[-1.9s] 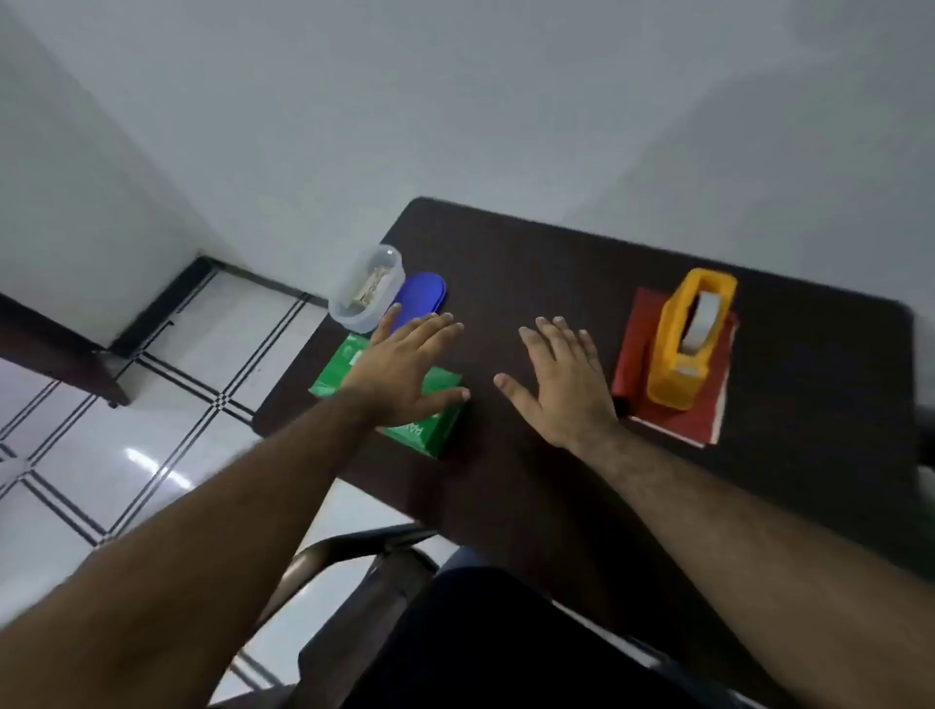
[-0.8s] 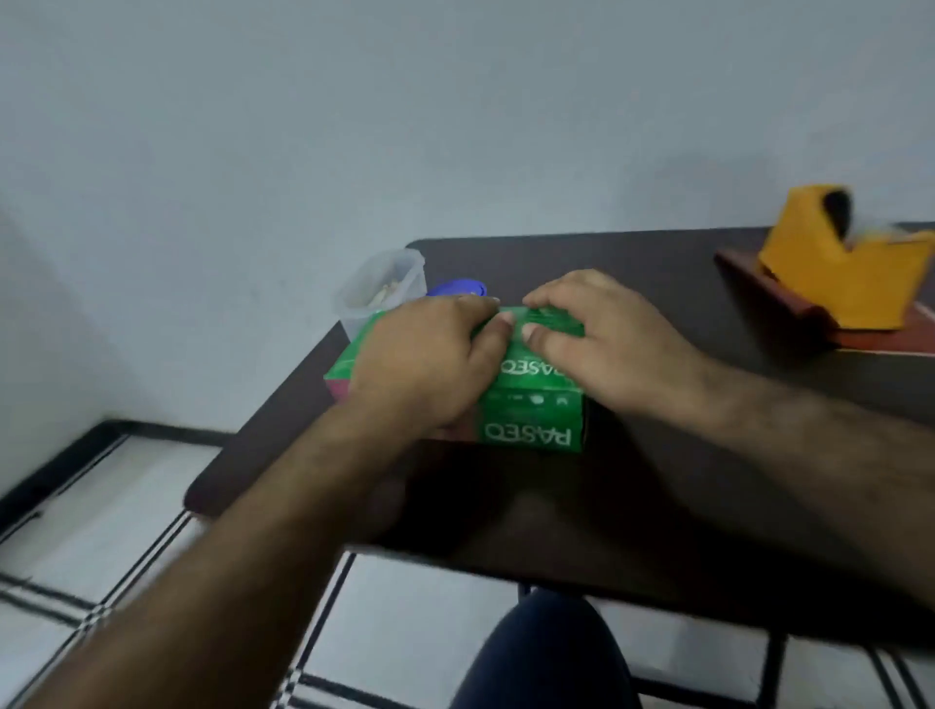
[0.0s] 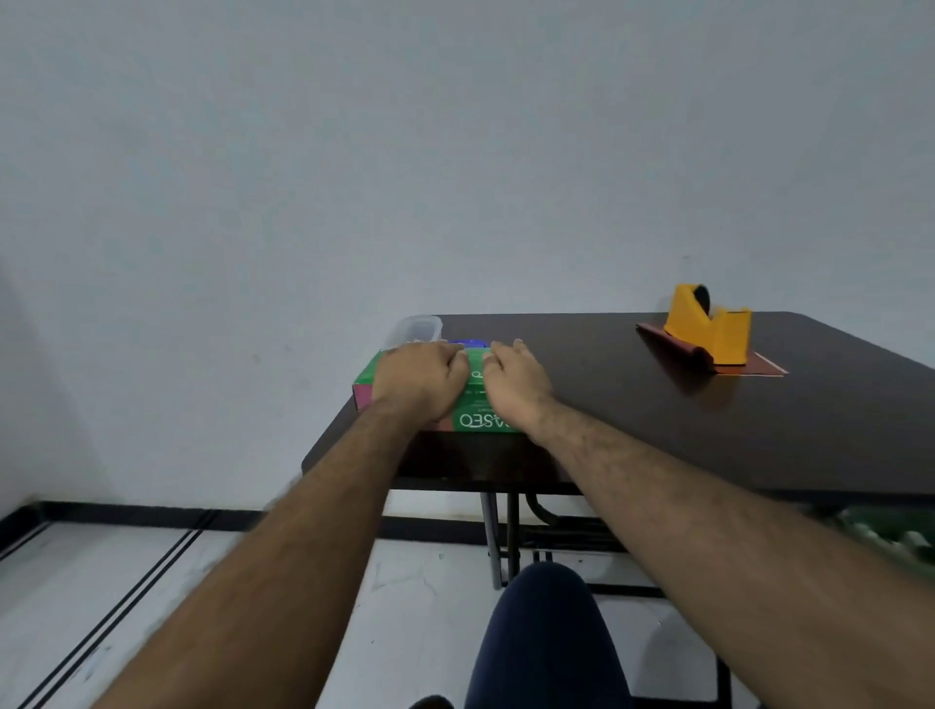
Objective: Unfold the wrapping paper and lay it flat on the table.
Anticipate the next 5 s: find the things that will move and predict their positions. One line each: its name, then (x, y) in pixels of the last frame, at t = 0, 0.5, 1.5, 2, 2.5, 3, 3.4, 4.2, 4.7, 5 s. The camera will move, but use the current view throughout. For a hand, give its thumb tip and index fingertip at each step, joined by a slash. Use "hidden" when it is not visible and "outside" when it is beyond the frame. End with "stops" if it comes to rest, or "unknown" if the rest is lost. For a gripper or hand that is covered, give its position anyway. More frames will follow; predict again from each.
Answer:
red and silver foil wrapping paper: (701, 355) (701, 355) (683, 348) (650, 344) (637, 340) (651, 346) (641, 315) (656, 302) (629, 294) (614, 291)
yellow tape dispenser: (707, 327) (707, 327) (722, 311) (731, 306) (734, 276) stops
left hand: (461, 348)/(455, 355) (591, 325)/(575, 331) (672, 351)/(671, 348) (610, 333)/(610, 327) (610, 324)/(606, 327) (664, 312)/(628, 277) (602, 277)/(621, 279) (635, 228)/(632, 241) (563, 216)/(564, 228) (513, 222)/(519, 228)
right hand: (493, 352)/(497, 337) (634, 305)/(633, 320) (710, 321)/(742, 330) (708, 325)/(740, 334) (672, 305)/(686, 290) (669, 317)/(660, 310) (703, 305)/(681, 277) (633, 254)/(645, 248) (720, 290)/(720, 284) (749, 307)/(753, 304)

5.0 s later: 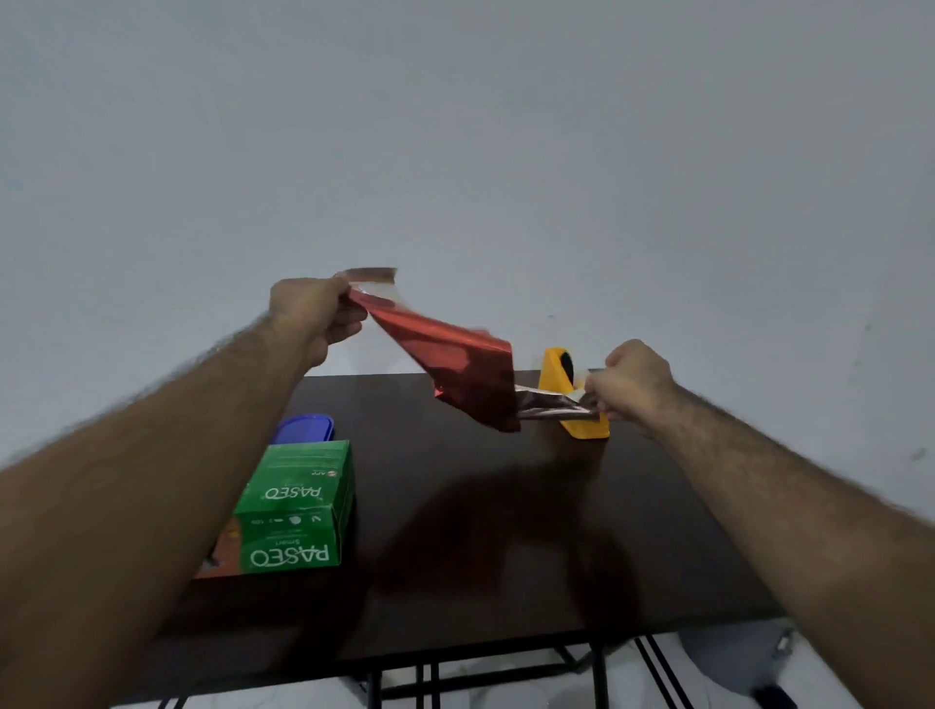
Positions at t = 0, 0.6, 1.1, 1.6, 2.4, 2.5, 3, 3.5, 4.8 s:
green tissue box: (278, 509) (278, 509) (278, 509) (278, 509) (278, 509) (278, 509) (278, 509) (278, 509) (232, 520)
red and silver foil wrapping paper: (467, 365) (424, 421) (386, 425) (398, 400) (476, 434) (474, 449) (470, 497) (485, 497) (452, 496)
left hand: (344, 288)/(352, 295) (326, 377)/(333, 388) (305, 427)/(316, 440) (358, 437)/(376, 416) (466, 366)/(467, 378) (473, 381)/(484, 385) (458, 476)/(482, 456) (461, 498)/(478, 451) (215, 559)/(286, 442)
right hand: (599, 387)/(602, 382) (462, 421)/(476, 446) (437, 431)/(466, 414) (439, 353)/(447, 390) (558, 434)/(532, 438) (559, 446)/(533, 451) (505, 452)/(535, 454) (527, 480)/(593, 484) (383, 554)/(398, 498)

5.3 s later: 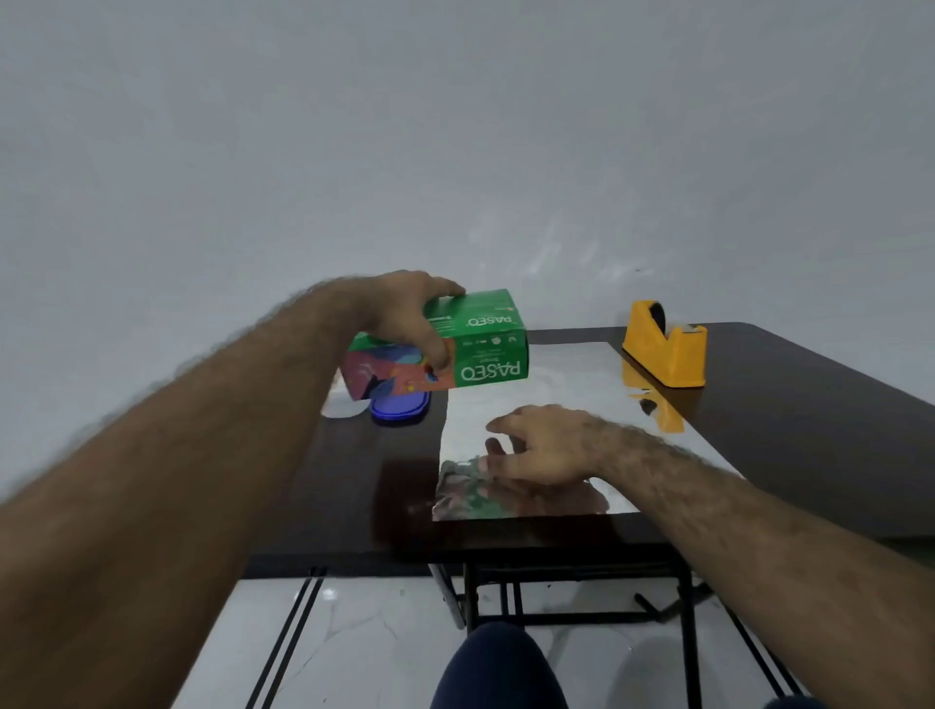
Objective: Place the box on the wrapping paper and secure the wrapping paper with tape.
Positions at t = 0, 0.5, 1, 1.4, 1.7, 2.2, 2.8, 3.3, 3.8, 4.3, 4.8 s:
green tissue box: (438, 345) (554, 366) (540, 372) (540, 372) (540, 372) (527, 372) (538, 365) (539, 374) stops
red and silver foil wrapping paper: (562, 406) (562, 406) (562, 406) (562, 406) (548, 427) (544, 439) (544, 439) (544, 439) (544, 439) (538, 460) (539, 453)
left hand: (441, 369)/(459, 293) (558, 385)/(561, 326) (522, 339)/(488, 293) (508, 418)/(440, 337) (489, 429)/(442, 348) (491, 402)/(452, 324) (494, 394)/(462, 323) (495, 406)/(468, 332) (459, 298)/(457, 301) (462, 351)/(459, 350) (460, 356)/(460, 352)
right hand: (476, 460)/(487, 427) (527, 465)/(520, 438) (588, 352)/(583, 353) (607, 410)/(619, 372) (586, 429)/(596, 412) (582, 349)/(590, 338) (600, 392)/(588, 347) (599, 396)/(589, 349) (605, 289)/(600, 293) (595, 341)/(581, 335) (590, 346)/(577, 335)

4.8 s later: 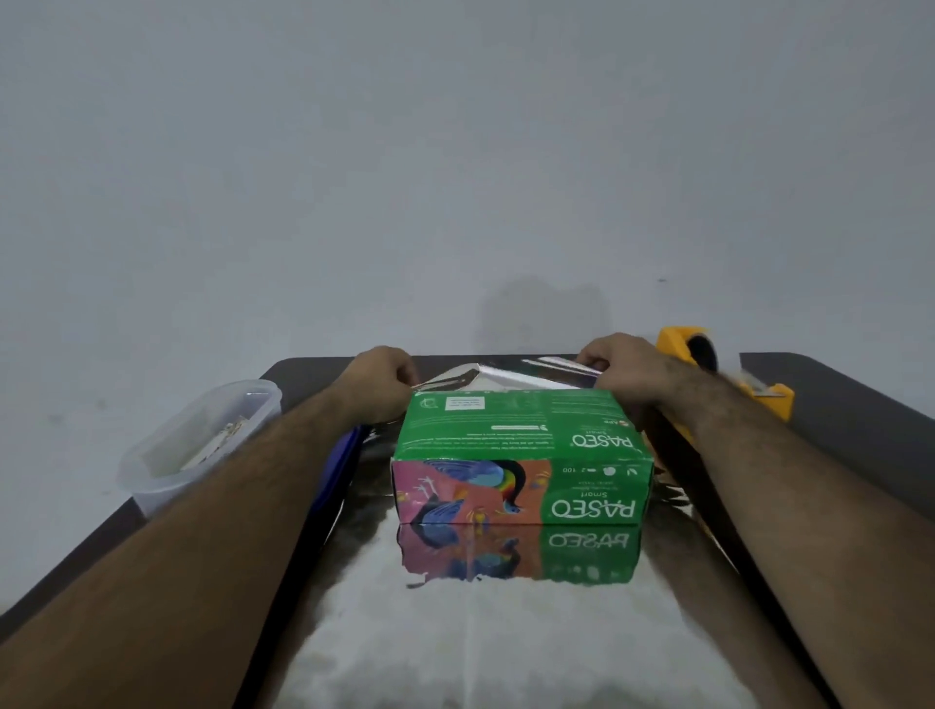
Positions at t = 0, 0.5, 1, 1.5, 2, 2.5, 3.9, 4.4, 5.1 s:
red and silver foil wrapping paper: (519, 563) (524, 572) (529, 601) (524, 598) (517, 607) (536, 611) stops
left hand: (410, 400)/(409, 395) (396, 395)/(400, 390) (372, 412)/(396, 395) (350, 436)/(360, 435) (465, 406)/(493, 381) (520, 461)/(505, 425) (518, 459)/(504, 436) (522, 458)/(505, 430) (516, 458)/(499, 429)
right hand: (599, 394)/(579, 376) (621, 382)/(590, 366) (625, 442)/(590, 400) (557, 477)/(544, 403) (557, 483)/(546, 416) (557, 487)/(553, 415) (761, 387)/(766, 387) (766, 379)/(754, 380) (778, 398)/(784, 384)

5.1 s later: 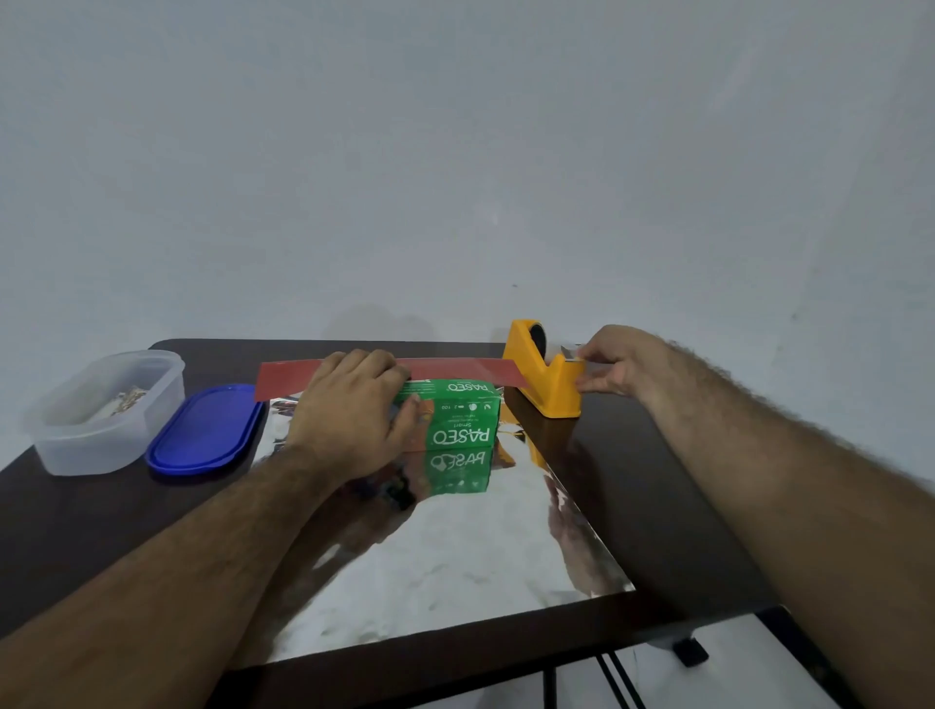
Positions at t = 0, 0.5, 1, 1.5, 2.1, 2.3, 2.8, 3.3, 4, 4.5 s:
piece of clear tape: hidden hidden hidden (485, 304) (415, 359) (415, 366) (410, 375) (413, 383) hidden hidden
left hand: (411, 400)/(396, 384) (414, 402)/(397, 387) (415, 401)/(400, 385) (411, 393)/(406, 356) (399, 390)/(385, 342) (400, 385)/(386, 346) (399, 382)/(411, 367) (399, 384)/(411, 374) (397, 383)/(409, 374) (395, 388)/(398, 369)
right hand: (581, 363)/(587, 356) (578, 382)/(588, 371) (581, 384)/(583, 381) (494, 316)/(490, 306) (412, 361)/(430, 360) (415, 369)/(428, 365) (417, 380)/(425, 376) (427, 382)/(415, 377) (419, 416)/(405, 382) (418, 414)/(422, 368)

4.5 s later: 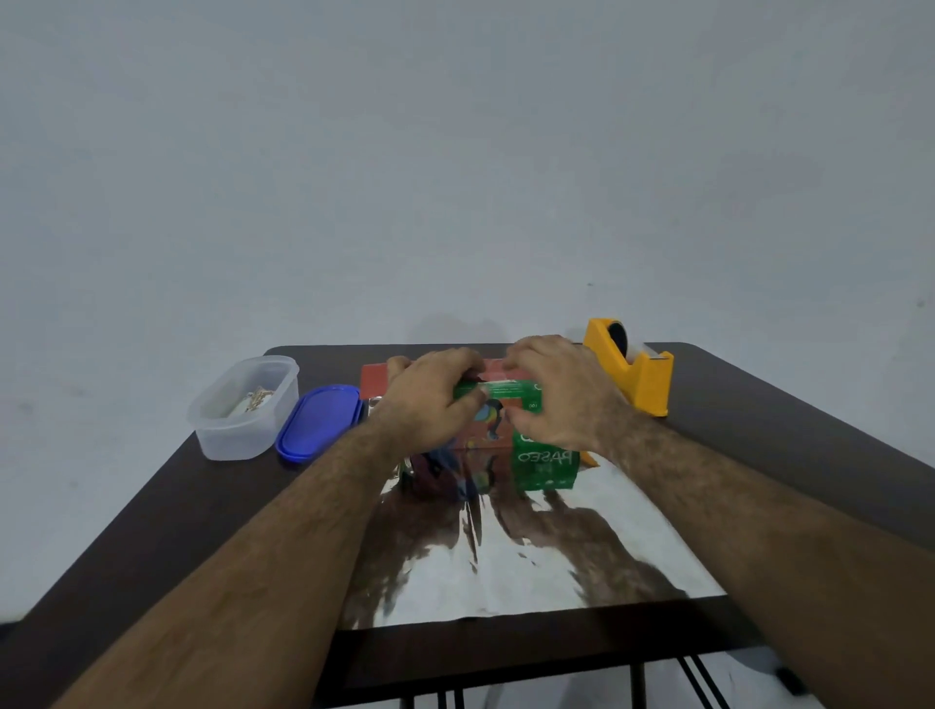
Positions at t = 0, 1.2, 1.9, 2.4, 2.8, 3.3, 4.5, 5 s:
red and silver foil wrapping paper: (504, 504) (500, 508) (546, 511) stops
yellow tape dispenser: (630, 368) (631, 356) (665, 370) (695, 368) (698, 369) (702, 367) (697, 359) (697, 359)
piece of clear tape: hidden hidden hidden hidden hidden hidden (596, 338) (575, 343)
left hand: (481, 386)/(482, 369) (490, 396)/(491, 389) (639, 345)/(636, 353) (650, 356)/(655, 350) (648, 343)/(662, 346) (640, 363)/(656, 371) (582, 343)/(579, 347) (573, 350)/(565, 351)
right hand: (505, 411)/(504, 368) (611, 366)/(630, 361) (642, 399)/(656, 360) (644, 392)/(667, 361) (649, 390)/(672, 358) (646, 390)/(668, 366) (604, 338)/(596, 348) (577, 349)/(580, 356)

